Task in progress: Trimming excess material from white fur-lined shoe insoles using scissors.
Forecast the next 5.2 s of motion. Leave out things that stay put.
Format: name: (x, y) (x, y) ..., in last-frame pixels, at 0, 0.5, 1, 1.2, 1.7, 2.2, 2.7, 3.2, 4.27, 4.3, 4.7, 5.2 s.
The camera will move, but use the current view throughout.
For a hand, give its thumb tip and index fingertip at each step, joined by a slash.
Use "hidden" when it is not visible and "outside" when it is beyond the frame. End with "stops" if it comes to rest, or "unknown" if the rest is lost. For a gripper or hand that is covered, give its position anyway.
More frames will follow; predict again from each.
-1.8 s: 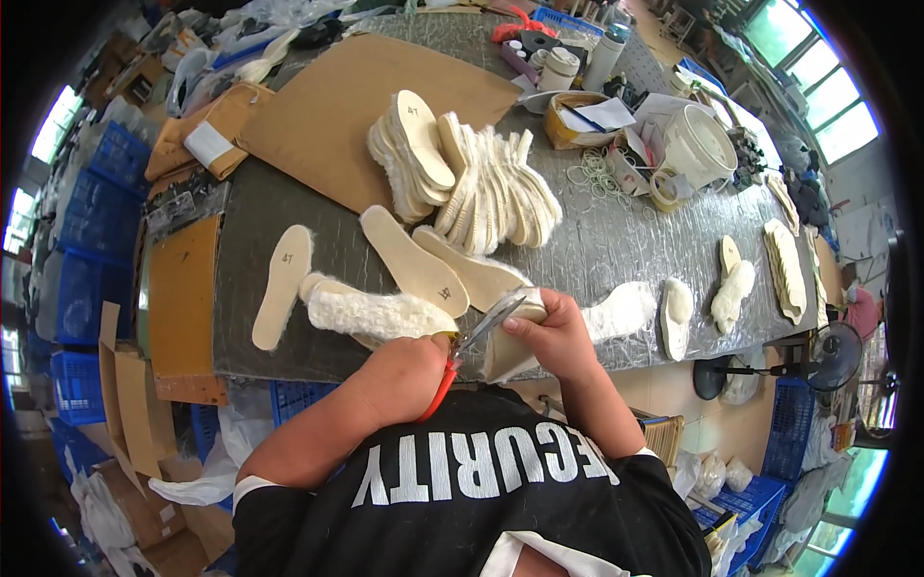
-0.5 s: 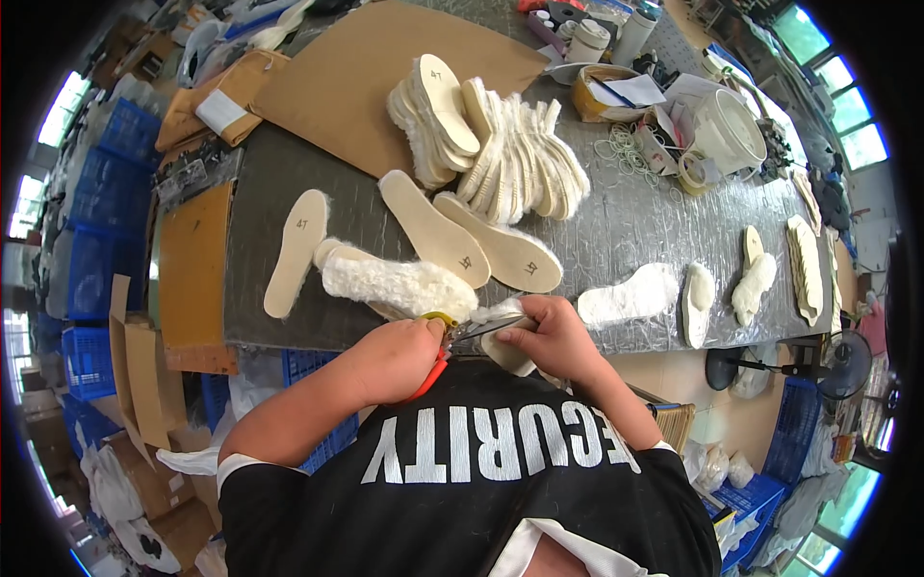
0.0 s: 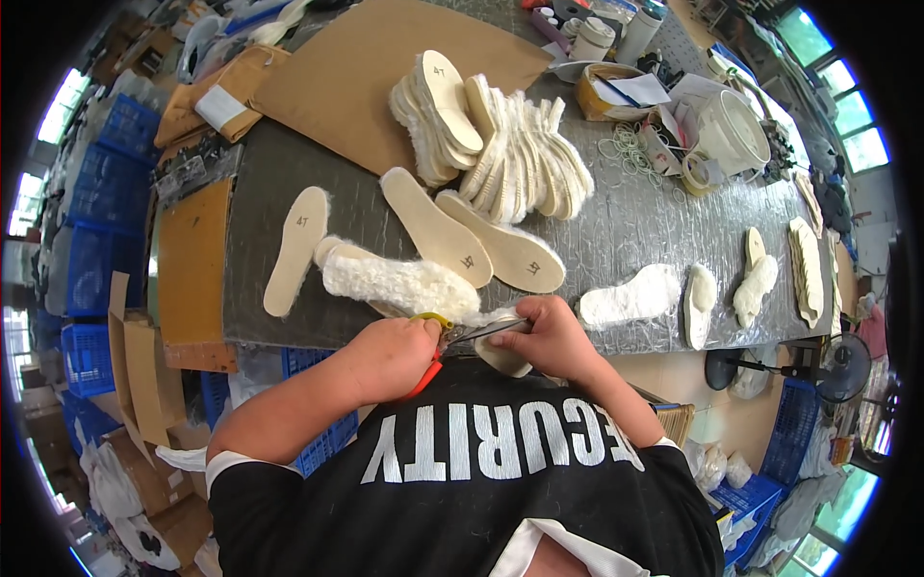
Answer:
red and yellow handled scissors: (445, 340) (433, 351) (429, 360) (426, 364) (426, 374) (477, 320) (518, 298) (517, 366) (506, 384) (504, 384) (486, 395) (480, 399)
white fur-lined insole: (504, 343) (493, 351) (485, 364) (483, 372) (480, 383) (515, 380) (563, 391) (618, 400) (597, 404) (596, 404) (576, 404) (569, 403)
left hand: (431, 351)/(420, 343) (422, 367)/(407, 361) (407, 376)/(402, 366) (404, 380)/(397, 368) (407, 392)/(396, 377) (477, 380)/(488, 347) (538, 341)/(535, 333) (494, 379)/(497, 355) (484, 404)/(476, 385) (482, 406)/(473, 387) (459, 409)/(454, 402) (451, 420)/(449, 407)
right hand: (493, 342)/(508, 339) (488, 356)/(500, 348) (483, 375)/(495, 363) (481, 379)/(494, 368) (475, 391)/(495, 381) (507, 387)/(511, 374) (548, 380)/(549, 371) (590, 390)/(597, 377) (576, 403)/(588, 386) (575, 404)/(588, 386) (556, 402)/(582, 374) (546, 401)/(577, 363)

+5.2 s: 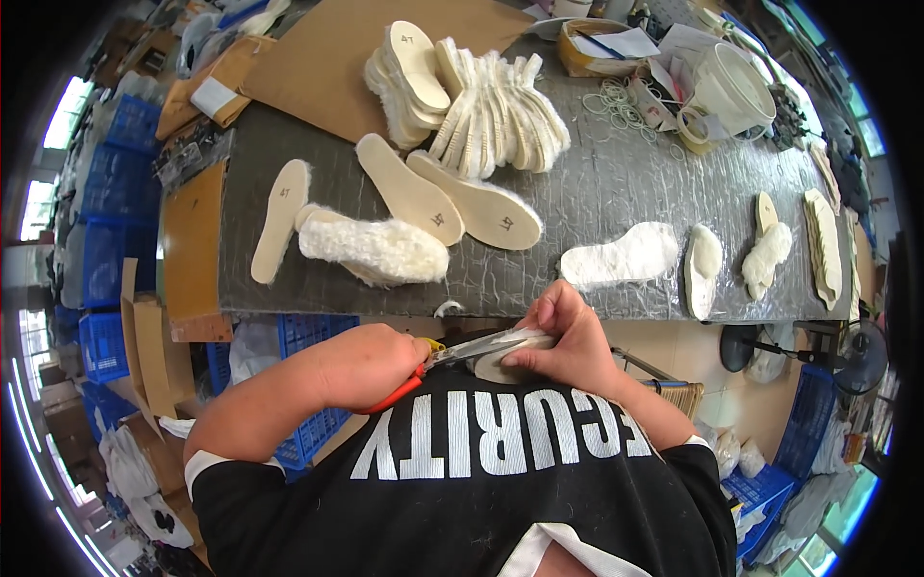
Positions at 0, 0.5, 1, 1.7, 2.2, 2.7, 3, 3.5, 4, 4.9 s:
red and yellow handled scissors: (437, 356) (439, 360) (459, 306) (484, 251) (465, 236) (419, 253) (375, 258) (366, 263) (426, 208) (376, 203)
white fur-lined insole: (508, 358) (510, 363) (518, 353) (544, 312) (587, 292) (800, 249) (773, 263) stops
white fur-lined insole: (481, 205) (481, 205) (481, 205) (481, 205) (481, 205) (481, 205) (481, 205) (476, 204) (476, 260) (456, 253)
left hand: (405, 378)/(406, 364) (409, 382)/(408, 367) (474, 368)/(468, 333) (524, 314)/(513, 276) (497, 280)/(491, 263) (455, 281)/(447, 277) (408, 277)/(399, 272) (400, 278)/(391, 270) (475, 242)/(445, 221) (434, 239)/(413, 221)
right hand: (504, 361)/(540, 319) (505, 365)/(545, 327) (523, 349)/(542, 303) (571, 285)/(561, 273) (655, 255)/(639, 237) (763, 276)/(773, 262) (639, 233)/(643, 220) (523, 241)/(514, 226) (517, 275)/(505, 239) (468, 210)/(452, 197)

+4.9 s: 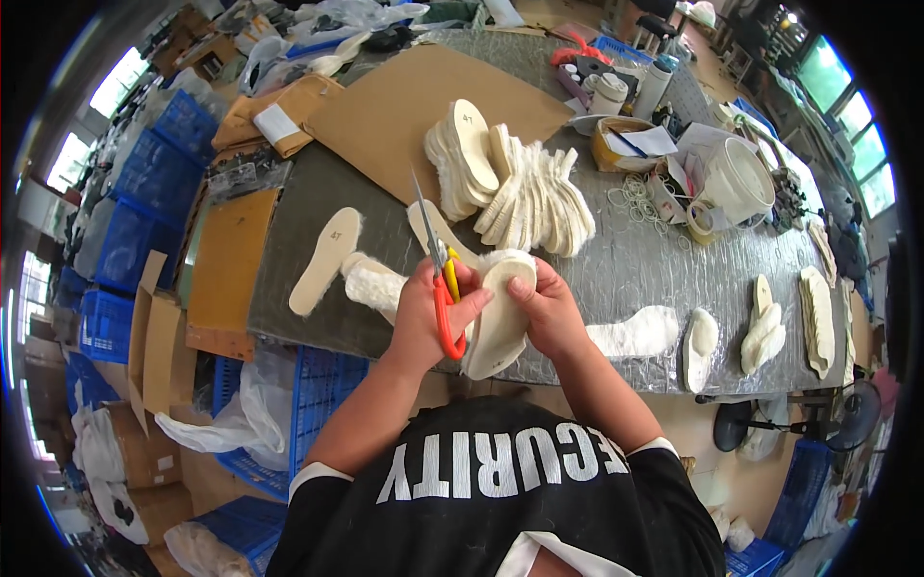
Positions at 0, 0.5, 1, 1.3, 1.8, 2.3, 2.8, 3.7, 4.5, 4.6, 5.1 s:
red and yellow handled scissors: (439, 261) (444, 253) (447, 267) (438, 271) (439, 300) (442, 276) (445, 357) (451, 374) (460, 383) (460, 383) (453, 386)
white fur-lined insole: (500, 313) (531, 300) (544, 289) (539, 287) (535, 300) (509, 360) (522, 362) (524, 361) (519, 369) (519, 369) (513, 376)
left hand: (483, 299)/(467, 281) (466, 263)/(473, 278) (484, 305)/(472, 294) (468, 300)/(463, 290) (464, 324)/(455, 320) (485, 315)/(470, 298) (440, 382)/(435, 356) (439, 395)/(426, 378) (446, 404)/(433, 394) (446, 406)/(432, 395) (437, 406)/(425, 396)
right hand: (513, 279)/(500, 267) (579, 232)/(556, 231) (601, 264)/(581, 256) (602, 259)/(579, 251) (559, 282)/(561, 250) (500, 336)/(496, 308) (517, 346)/(520, 341) (523, 360)/(531, 347) (518, 367)/(526, 352) (518, 367)/(526, 353) (509, 374)/(515, 360)

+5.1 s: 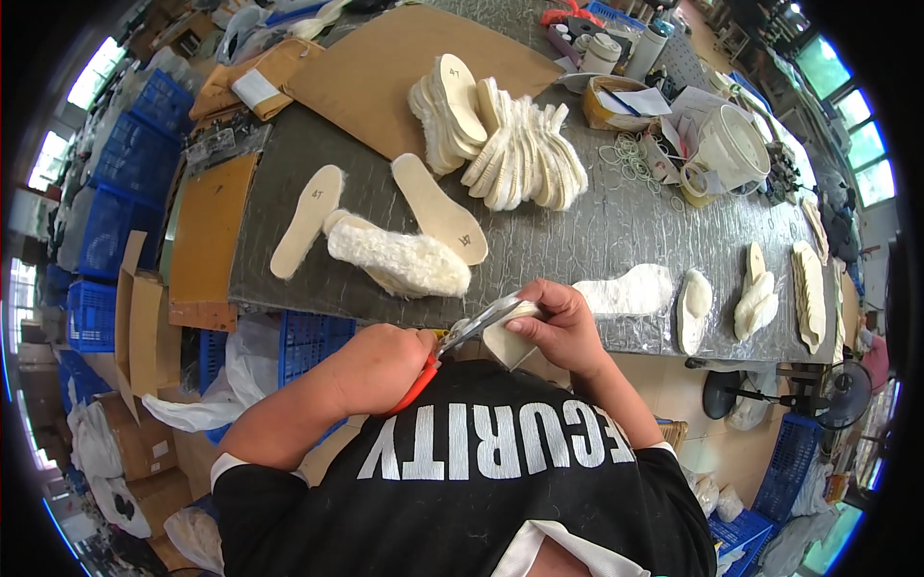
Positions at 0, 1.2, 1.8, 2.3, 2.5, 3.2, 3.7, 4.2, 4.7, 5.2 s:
red and yellow handled scissors: (445, 345) (443, 340) (442, 346) (440, 347) (437, 348) (425, 353) (419, 349) (418, 349) (420, 349) (427, 281)
white fur-lined insole: (510, 332) (510, 335) (509, 338) (503, 344) (499, 345) (486, 352) (482, 349) (476, 354) (473, 356) (480, 346)
left hand: (429, 366)/(416, 355) (424, 360)/(417, 343) (416, 366)/(412, 357) (413, 368)/(410, 359) (413, 368)/(409, 358) (400, 375)/(396, 361) (406, 379)/(396, 360) (391, 367)/(388, 355) (390, 366)/(388, 355) (455, 341)/(449, 307)
right hand: (505, 330)/(511, 315) (507, 336)/(507, 322) (505, 339)/(506, 323) (496, 346)/(502, 331) (494, 347)/(498, 333) (478, 354)/(483, 341) (480, 349)/(483, 337) (478, 356)/(489, 348) (476, 361)/(479, 349) (478, 350)/(479, 337)

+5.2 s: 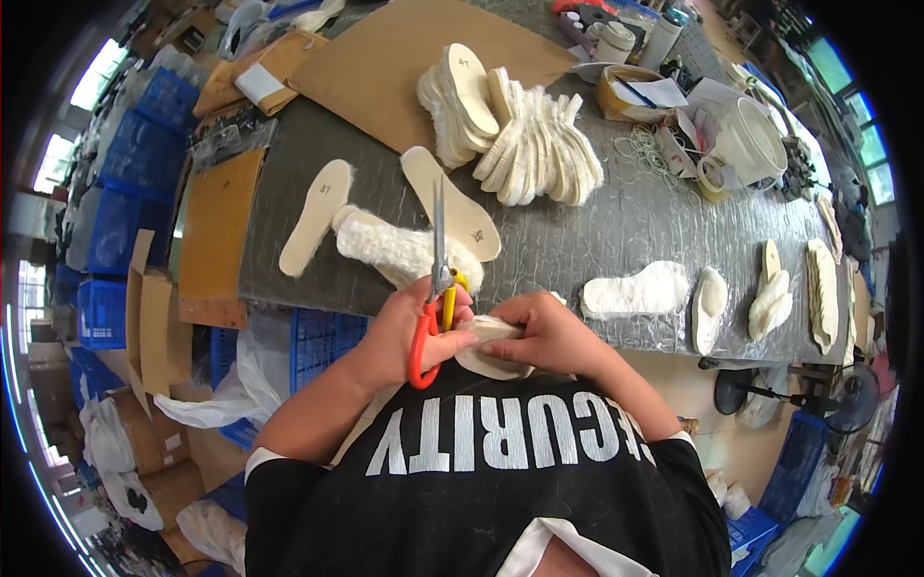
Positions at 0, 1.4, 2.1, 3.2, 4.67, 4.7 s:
red and yellow handled scissors: (439, 283) (442, 346) (413, 283) (352, 229) (505, 301) (506, 301)
white fur-lined insole: (492, 348) (516, 348) (796, 259) (777, 287) stops
white fur-lined insole: (452, 206) (452, 206) (452, 206) (446, 228) (554, 292) (555, 292)
left hand: (467, 344)/(461, 310) (418, 371)/(410, 356) (433, 314)/(432, 307) (401, 241)/(395, 227) (497, 330)/(480, 319) (498, 330)/(481, 320)
right hand: (490, 353)/(492, 339) (519, 350)/(522, 332) (794, 296)/(801, 289) (520, 255)/(524, 240) (574, 271)/(565, 247) (575, 271)/(566, 247)

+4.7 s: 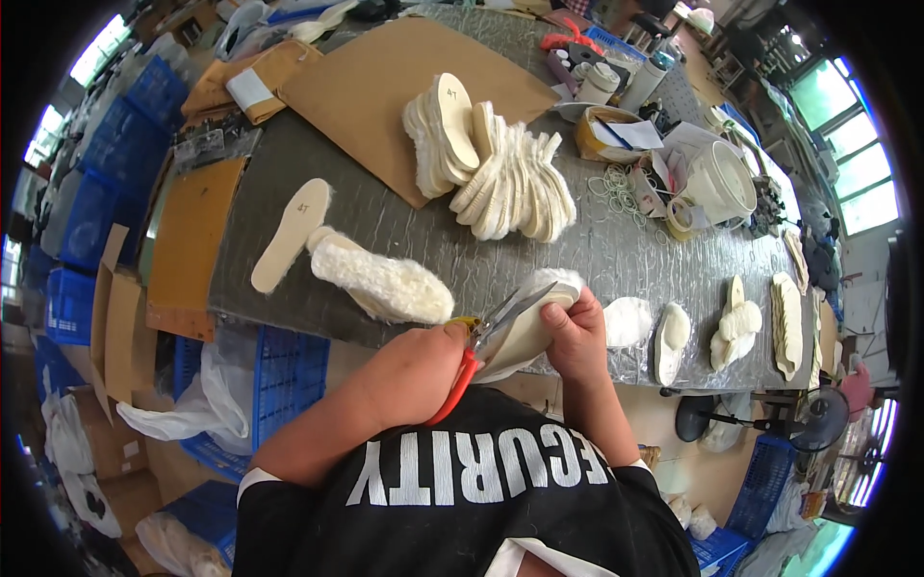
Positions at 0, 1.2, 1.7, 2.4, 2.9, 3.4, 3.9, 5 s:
red and yellow handled scissors: (478, 333) (473, 336) (472, 334) (463, 342) (457, 340) (450, 345) (438, 360) (448, 345)
white fur-lined insole: (525, 326) (528, 331) (526, 335) (522, 341) (515, 343) (512, 349) (506, 355) (502, 347)
left hand: (469, 361)/(453, 351) (480, 382)/(464, 347) (463, 358)/(458, 345) (450, 359)/(440, 351) (446, 360)/(439, 349) (445, 365)/(429, 349) (426, 395)/(416, 378) (437, 380)/(437, 360)
right hand: (547, 307)/(539, 284) (527, 308)/(518, 291) (518, 317)/(508, 299) (510, 325)/(506, 316) (503, 329)/(502, 317) (499, 335)/(499, 325) (493, 349)/(489, 341) (496, 331)/(493, 322)

